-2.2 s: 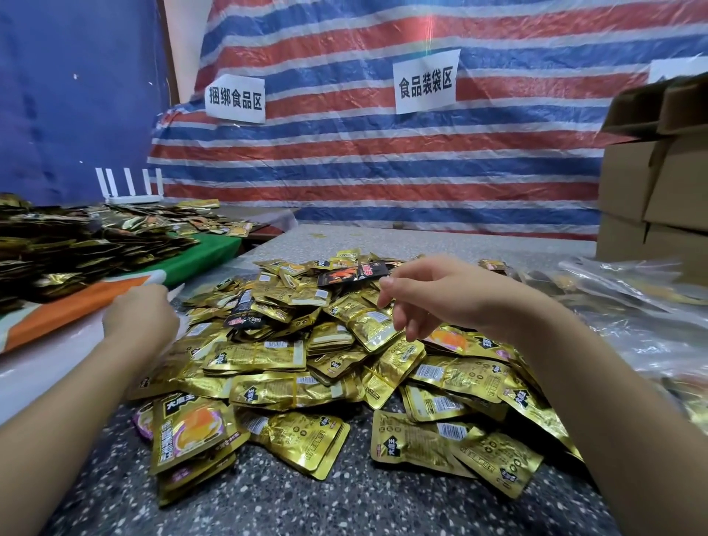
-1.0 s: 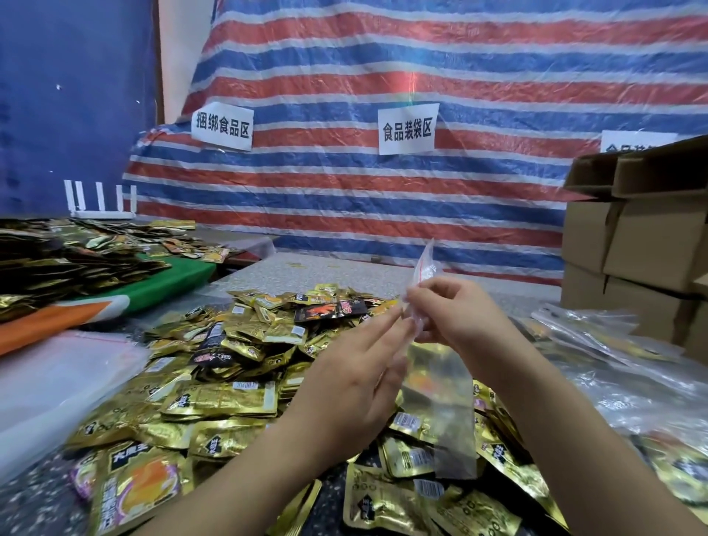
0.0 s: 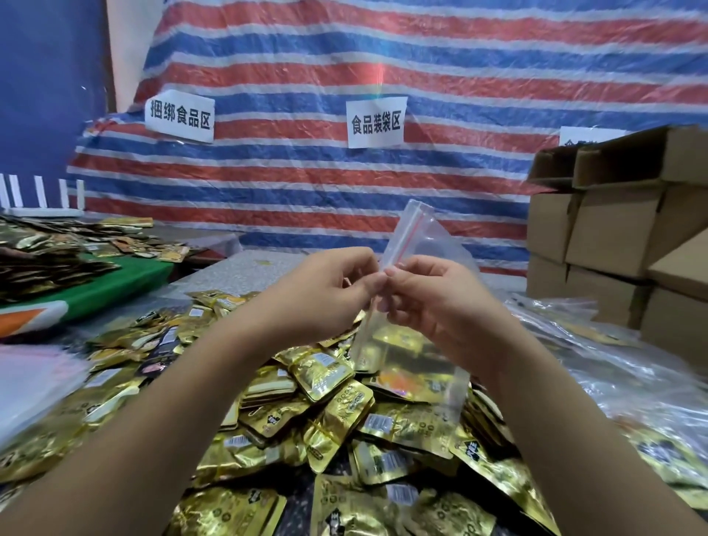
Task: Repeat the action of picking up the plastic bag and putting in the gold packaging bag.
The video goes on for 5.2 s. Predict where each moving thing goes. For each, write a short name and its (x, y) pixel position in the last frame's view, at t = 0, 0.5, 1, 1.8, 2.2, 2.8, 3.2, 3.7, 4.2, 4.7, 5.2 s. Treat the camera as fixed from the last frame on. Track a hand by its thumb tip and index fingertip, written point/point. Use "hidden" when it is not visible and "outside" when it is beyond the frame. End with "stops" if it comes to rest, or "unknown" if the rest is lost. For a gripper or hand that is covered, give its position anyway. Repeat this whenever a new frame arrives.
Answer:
clear zip plastic bag: (418, 337) (424, 350) (426, 362) (423, 345) (397, 322) (303, 368) (265, 376) (266, 369) (314, 363) (320, 379) (331, 381)
bundle of gold snack packets: (317, 371) (317, 371) (317, 371) (317, 371) (317, 371) (317, 371) (317, 371) (303, 351) (393, 298) (442, 221) (395, 260)
left hand: (386, 275)/(377, 296) (394, 309)/(373, 323) (390, 283)/(398, 308) (444, 318)/(403, 319) (383, 235)/(348, 281) (323, 206)/(277, 262) (320, 203)/(284, 258) (311, 192)/(285, 248) (302, 179)/(302, 238) (338, 210)/(317, 262) (336, 198)/(319, 255)
right hand: (379, 273)/(375, 280) (382, 299)/(383, 305) (388, 275)/(385, 291) (423, 274)/(425, 287) (457, 231)/(447, 272) (366, 334)/(367, 343) (306, 366)/(343, 344) (321, 372)/(332, 370) (423, 269)/(425, 271) (497, 190)/(487, 186) (426, 220)/(419, 200)

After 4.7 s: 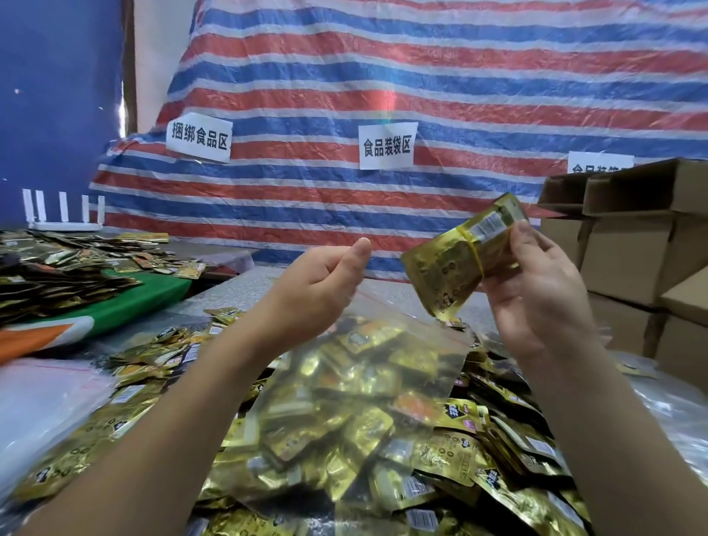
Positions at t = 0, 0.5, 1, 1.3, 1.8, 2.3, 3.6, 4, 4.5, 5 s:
clear zip plastic bag: (348, 403) (360, 406) (354, 415) (373, 419) (353, 384) (345, 379) (350, 385) (353, 391) stops
bundle of gold snack packets: (465, 254) (431, 297) (415, 378) (339, 474) (319, 468) (302, 466) (303, 471) (319, 479) (327, 475) (324, 474)
bundle of gold snack packets: hidden hidden hidden hidden hidden hidden (409, 293) (465, 246) (452, 248) (426, 281)
left hand: (367, 242)/(346, 290) (366, 232)/(349, 284) (396, 252)/(374, 283) (402, 259)/(383, 276) (352, 209)/(347, 232) (348, 208)/(345, 234) (346, 209)/(354, 242) (361, 221)/(364, 240) (374, 225)/(361, 241) (357, 218)/(352, 241)
right hand: (515, 224)/(504, 219) (451, 254)/(443, 234) (385, 328)/(379, 320) (380, 326)/(382, 325) (447, 271)/(435, 292) (418, 351)/(401, 358) (400, 292)/(398, 290) (485, 246)/(462, 235) (468, 248)/(448, 235) (440, 278)/(418, 260)

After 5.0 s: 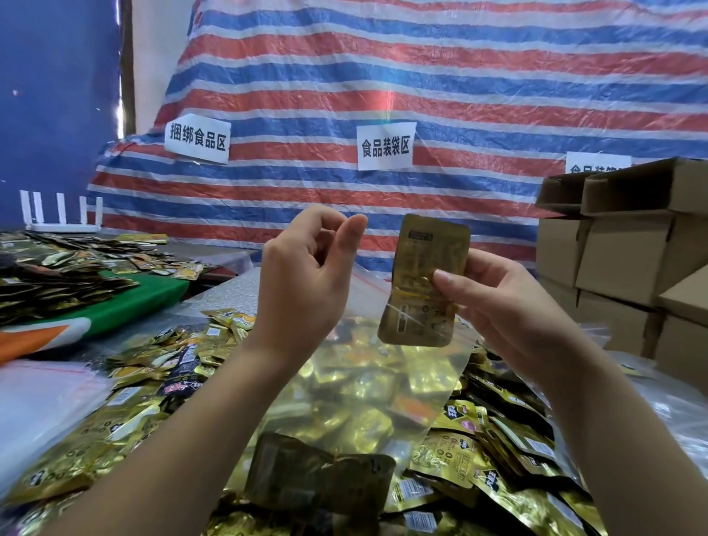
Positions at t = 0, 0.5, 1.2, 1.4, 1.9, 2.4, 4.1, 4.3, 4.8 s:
clear zip plastic bag: (354, 392) (352, 406) (351, 387) (356, 383) (417, 377) (420, 374) outside hidden hidden
bundle of gold snack packets: (320, 477) (318, 481) (313, 481) (331, 480) (379, 457) (368, 459) hidden hidden hidden
bundle of gold snack packets: (425, 281) (403, 347) (357, 422) (369, 416) (421, 415) (424, 425) hidden hidden hidden
left hand: (355, 217)/(350, 240) (370, 224)/(360, 244) (351, 213)/(345, 233) (341, 205)/(338, 236) (380, 279)/(376, 298) (390, 275)/(388, 286) (244, 216)/(260, 283) unknown
right hand: (439, 277)/(416, 259) (408, 344)/(392, 333) (382, 327)/(391, 335) (395, 309)/(396, 316) (413, 298)/(415, 305) (422, 280)/(414, 268) unknown

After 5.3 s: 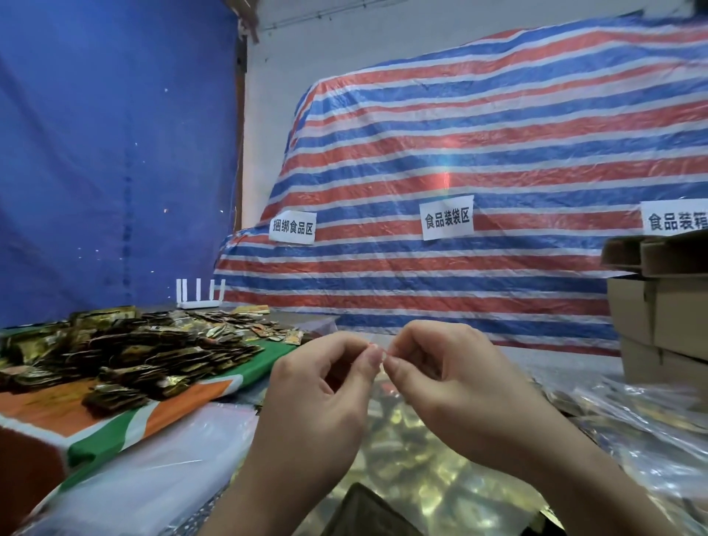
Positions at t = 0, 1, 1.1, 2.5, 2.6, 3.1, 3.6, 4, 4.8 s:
clear zip plastic bag: (409, 459) (358, 412) (361, 414) (357, 420) (361, 419) (389, 442) (412, 458) (403, 460) (447, 384)
bundle of gold snack packets: hidden (297, 503) (307, 499) (295, 510) (295, 507) (316, 508) hidden hidden (423, 434)
bundle of gold snack packets: (371, 515) (343, 460) (341, 451) (342, 473) (343, 470) (374, 486) (375, 498) (377, 499) (438, 432)
left hand: (380, 348)/(390, 366) (318, 290)/(329, 306) (314, 287)/(324, 302) (320, 304)/(330, 323) (323, 301)/(333, 323) (354, 315)/(361, 341) (383, 330)/(385, 355) (415, 347)/(416, 360) (425, 387)/(434, 399)
right hand: (379, 357)/(393, 385) (423, 382)/(439, 408) (426, 384)/(440, 411) (424, 381)/(449, 410) (420, 380)/(446, 407) (388, 355)/(429, 386) (389, 377)/(419, 390) (385, 456)/(386, 457) (431, 361)/(415, 365)

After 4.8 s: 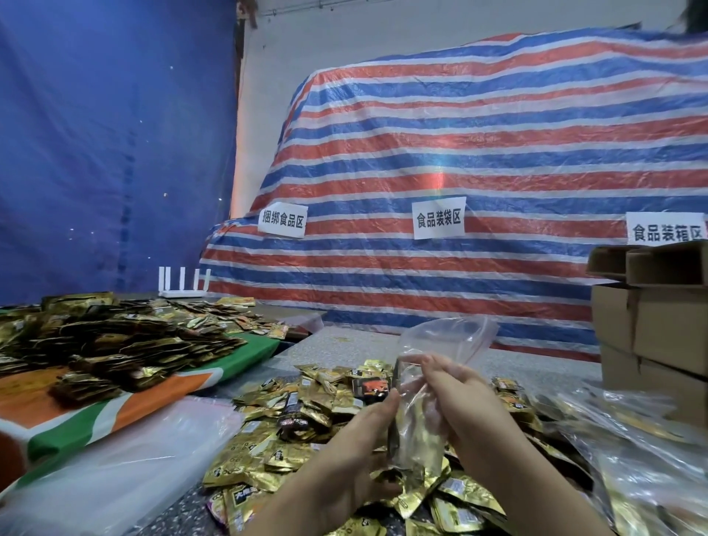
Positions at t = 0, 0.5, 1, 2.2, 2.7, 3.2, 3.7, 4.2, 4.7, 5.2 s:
clear zip plastic bag: (431, 387) (541, 390) (623, 415) (577, 413) stops
bundle of gold snack packets: (405, 437) (496, 417) hidden hidden hidden hidden hidden hidden hidden hidden
bundle of gold snack packets: (420, 437) (515, 410) (620, 406) (598, 407) stops
clear zip plastic bag: hidden hidden hidden (145, 461) (145, 461) (145, 461) (145, 461) (142, 456) (290, 380) (422, 440)
left hand: (409, 389)/(417, 401) (468, 382)/(457, 398) (463, 410)/(459, 412) (391, 416)/(379, 452) (373, 393)/(357, 444) (233, 404)/(219, 410) (222, 418)/(199, 432) (201, 415)/(197, 420) (280, 352)/(288, 353) (441, 480)/(467, 444)
right hand: (416, 362)/(400, 366) (536, 366)/(503, 375) (604, 424)/(600, 421) (489, 399)/(486, 433) (462, 420)/(463, 472) (442, 431)/(433, 458) (445, 430)/(439, 469) (441, 433)/(437, 473) (437, 436)/(433, 475) (474, 417)/(428, 439)

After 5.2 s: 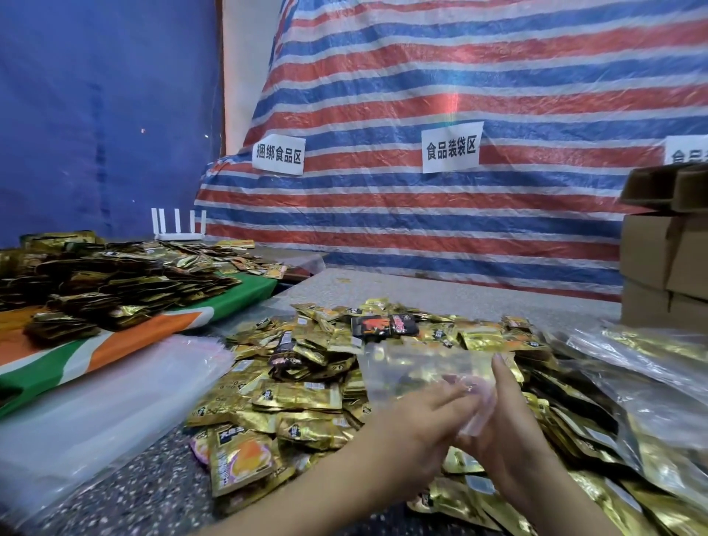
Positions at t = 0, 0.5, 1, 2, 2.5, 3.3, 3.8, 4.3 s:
clear zip plastic bag: (426, 385) (454, 375) (442, 383) (427, 361) (423, 360) (425, 366) (443, 374) (434, 372)
left hand: (446, 423)/(478, 386) (467, 373)/(461, 382) (463, 394)/(457, 403) (464, 396)/(451, 406) (457, 409)/(446, 412) (458, 414)/(464, 435) (457, 392)/(462, 415) (399, 346)/(406, 371)
right hand: (487, 356)/(432, 379) (471, 383)/(459, 384) (466, 377)/(451, 383) (453, 387)/(442, 391) (447, 389)/(441, 401) (451, 407)/(441, 415) (453, 390)/(448, 402) (503, 372)/(514, 390)

